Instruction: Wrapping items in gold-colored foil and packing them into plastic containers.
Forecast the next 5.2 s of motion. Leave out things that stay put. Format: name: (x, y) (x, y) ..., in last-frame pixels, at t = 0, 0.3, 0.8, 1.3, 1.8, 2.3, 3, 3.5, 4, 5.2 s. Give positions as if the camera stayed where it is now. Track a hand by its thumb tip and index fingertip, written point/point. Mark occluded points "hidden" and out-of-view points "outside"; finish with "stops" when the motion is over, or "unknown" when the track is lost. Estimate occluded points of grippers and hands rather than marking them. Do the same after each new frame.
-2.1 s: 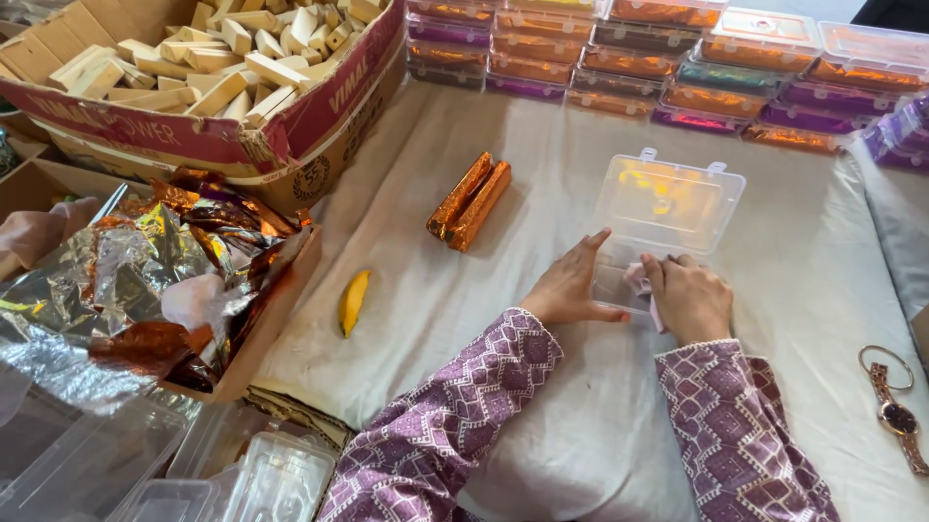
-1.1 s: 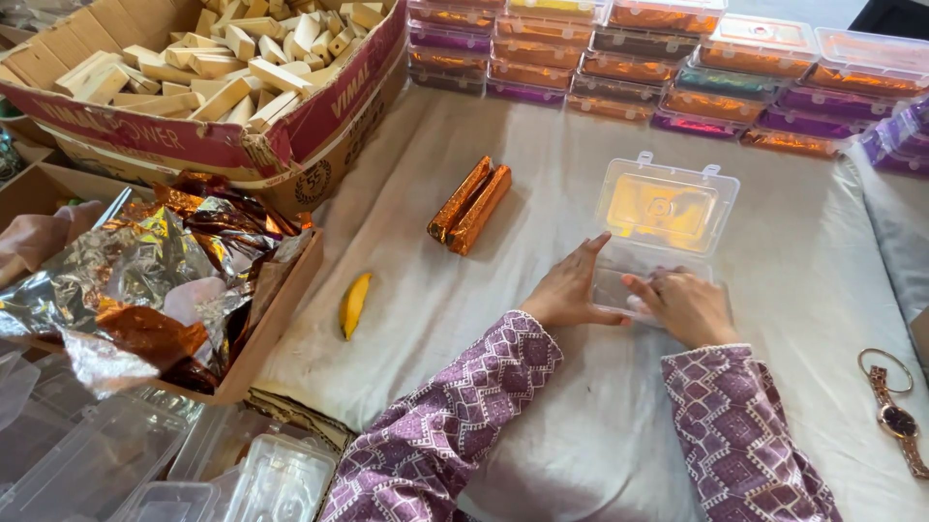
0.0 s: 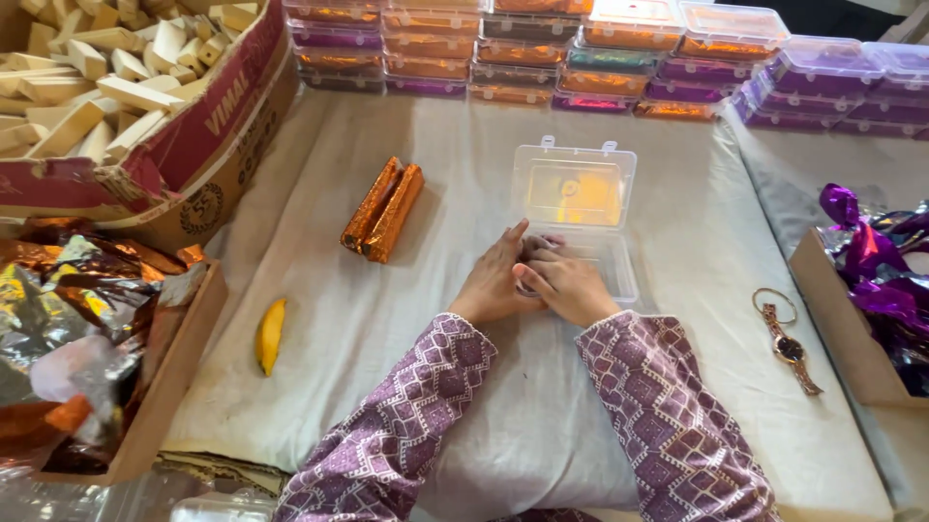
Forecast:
pale pink cloth: (540, 255) (551, 265) (563, 263) (574, 260) (536, 272) (568, 268) (541, 278) (565, 263) (562, 265) (557, 281)
right hand: (524, 269)/(528, 263) (534, 266)/(545, 269) (512, 280)/(523, 269) (559, 254)/(582, 262) (526, 265)/(537, 270) (573, 251)/(582, 262) (529, 272)/(533, 280) (539, 282)/(552, 277) (553, 267)/(563, 256) (553, 262)/(585, 276)

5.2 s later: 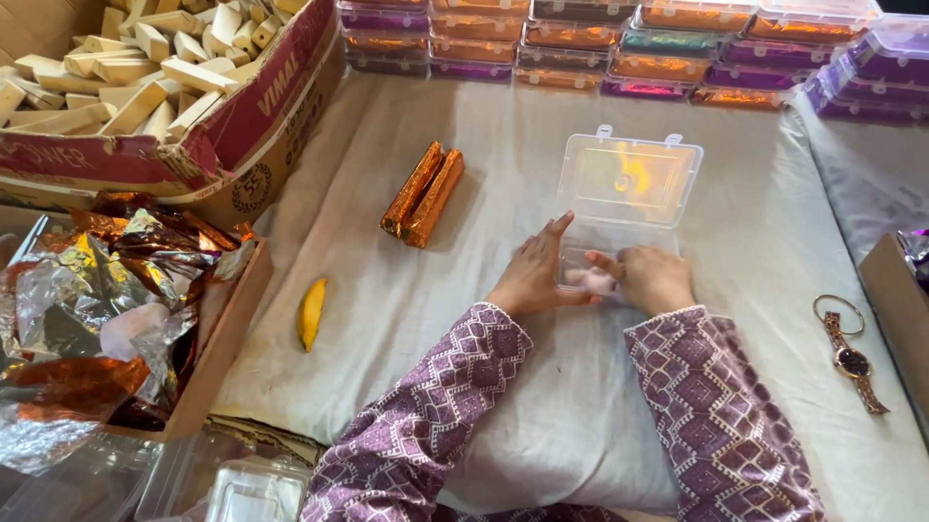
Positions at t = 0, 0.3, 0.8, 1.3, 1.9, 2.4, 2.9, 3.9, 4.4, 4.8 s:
pale pink cloth: (595, 277) (570, 277) (604, 260) (588, 248) (624, 285) (592, 260) (604, 277) (619, 262) (575, 276) (581, 250)
right hand: (591, 257)/(625, 274) (567, 267)/(574, 280) (600, 256)/(628, 262) (563, 272)/(566, 262) (597, 260)/(630, 283) (584, 260)/(588, 250) (604, 248)/(634, 278) (616, 258)/(640, 266) (563, 262)/(575, 288) (578, 264)/(580, 259)

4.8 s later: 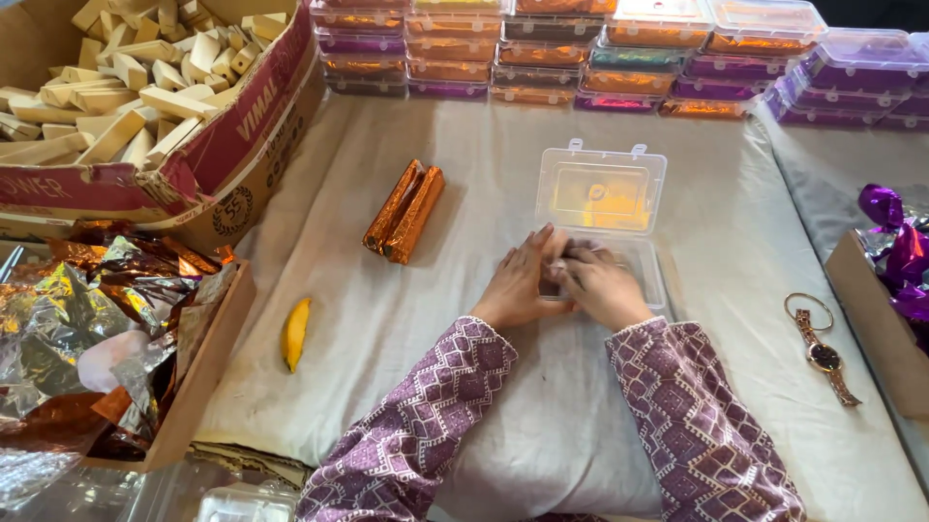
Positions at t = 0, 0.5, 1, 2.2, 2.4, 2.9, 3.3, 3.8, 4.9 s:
clear plastic hinged container: (598, 236) (594, 235) (598, 235) (592, 232) (594, 235) (596, 233) (592, 230) (591, 230) (578, 226)
pale pink cloth: (560, 258) (572, 260) (578, 275) (603, 279) (600, 280) (620, 264) (593, 265) (565, 275) (729, 263)
right hand: (558, 272)/(560, 267) (577, 265)/(581, 259) (576, 280)/(571, 277) (595, 269)/(608, 264) (587, 272)/(599, 271) (603, 277)/(598, 269) (588, 267)/(587, 251) (558, 278)/(548, 280) (596, 240)/(610, 210)

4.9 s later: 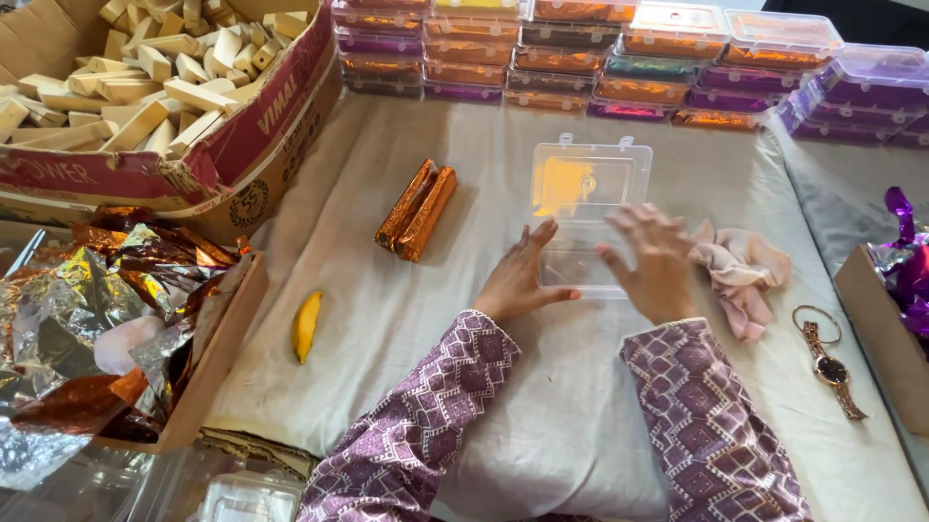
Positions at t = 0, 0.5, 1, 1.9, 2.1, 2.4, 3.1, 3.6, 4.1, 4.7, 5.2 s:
orange-gold foil-wrapped bar: (425, 213) (425, 213) (430, 209) (462, 201) (493, 183) (579, 219) (586, 248) (581, 267) (586, 271) stops
left hand: (577, 299)/(548, 220) (455, 208)/(440, 183) (443, 221)/(412, 196) (459, 208)/(453, 192) (469, 197)/(462, 180) (542, 214)/(546, 200) (566, 241)/(572, 233) (566, 255)/(570, 252) (567, 255)/(567, 253) (587, 290)/(571, 261) (586, 285)/(572, 253)
right hand: (605, 242)/(620, 213) (575, 277)/(587, 239) (578, 275)/(588, 244) (577, 272)/(588, 247) (577, 275)/(595, 239) (580, 265)/(638, 201) (608, 238)/(610, 225) (607, 258)/(609, 251) (609, 260)/(611, 256) (611, 260)/(612, 258) (638, 229)/(634, 221)

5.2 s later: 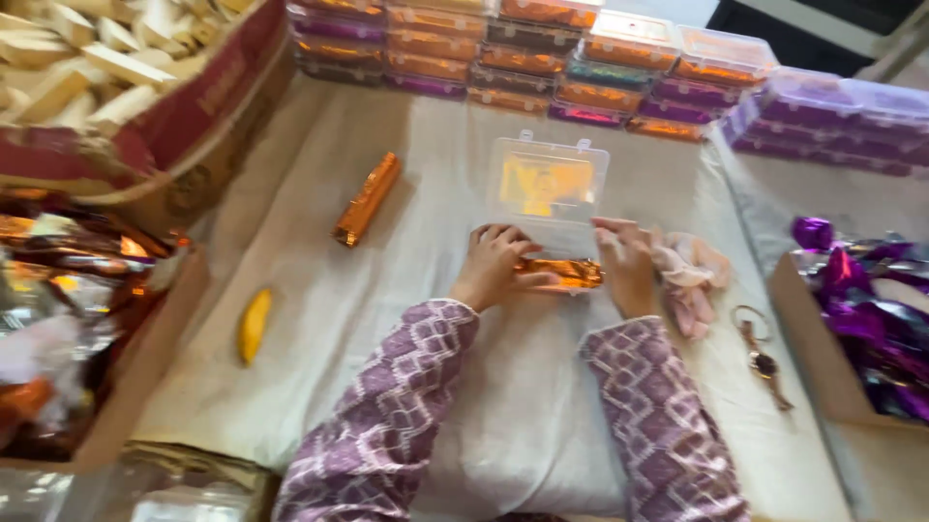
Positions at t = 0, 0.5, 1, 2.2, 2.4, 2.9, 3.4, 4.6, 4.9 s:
orange-gold foil-wrapped bar: (369, 199) (363, 194) (393, 189) (559, 230) (555, 234) (558, 235) (566, 235) (536, 244) (534, 244)
left hand: (550, 286)/(536, 254) (380, 212)/(339, 175) (393, 205)/(369, 194) (528, 227)/(537, 230) (526, 225)/(534, 236) (518, 224)/(535, 233) (511, 213)/(537, 236) (502, 231)/(502, 221) (504, 232)/(502, 224)
right hand: (600, 232)/(596, 223) (618, 221)/(615, 215) (620, 223)/(618, 217) (573, 243)/(569, 224) (573, 246)/(567, 229) (560, 249)/(568, 223) (565, 243)/(577, 219) (561, 260)/(565, 222) (562, 256)/(557, 227)

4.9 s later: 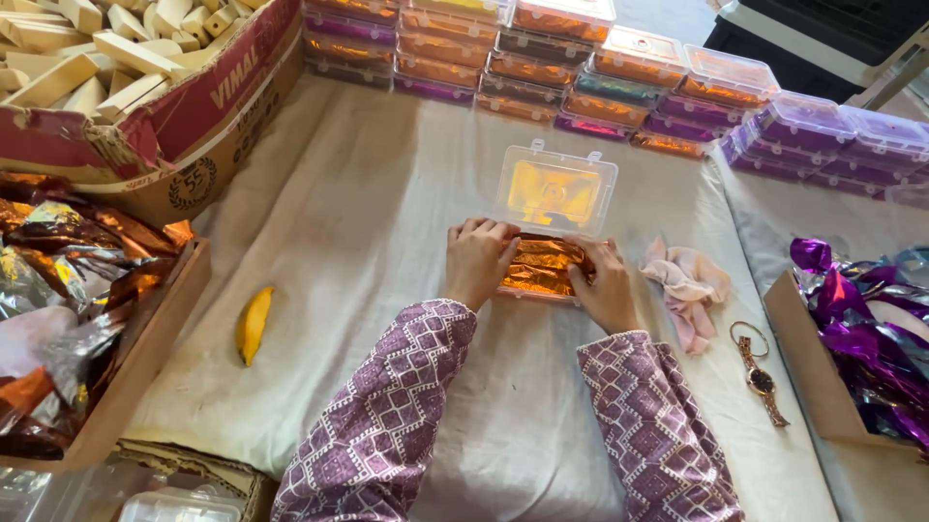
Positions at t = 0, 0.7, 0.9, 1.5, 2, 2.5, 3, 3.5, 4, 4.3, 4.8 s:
clear plastic hinged container: (550, 236) (550, 236) (550, 236) (554, 239) (553, 239) (556, 251) (557, 252) (557, 266) stops
left hand: (516, 239)/(514, 231) (515, 247)/(511, 247) (517, 246)/(511, 247) (498, 225)/(495, 212) (498, 236)/(484, 211) (499, 240)/(487, 217) (499, 239)/(493, 223) (508, 234)/(489, 218) (512, 241)/(502, 214) (515, 240)/(516, 223) (538, 290)/(560, 246)
right hand: (573, 265)/(569, 237) (606, 254)/(600, 252) (604, 259)/(600, 258) (605, 259)/(611, 232) (604, 257)/(606, 228) (599, 264)/(611, 228) (611, 257)/(612, 229) (615, 248)/(610, 248) (610, 250)/(612, 236) (599, 257)/(605, 230) (574, 265)/(577, 237)

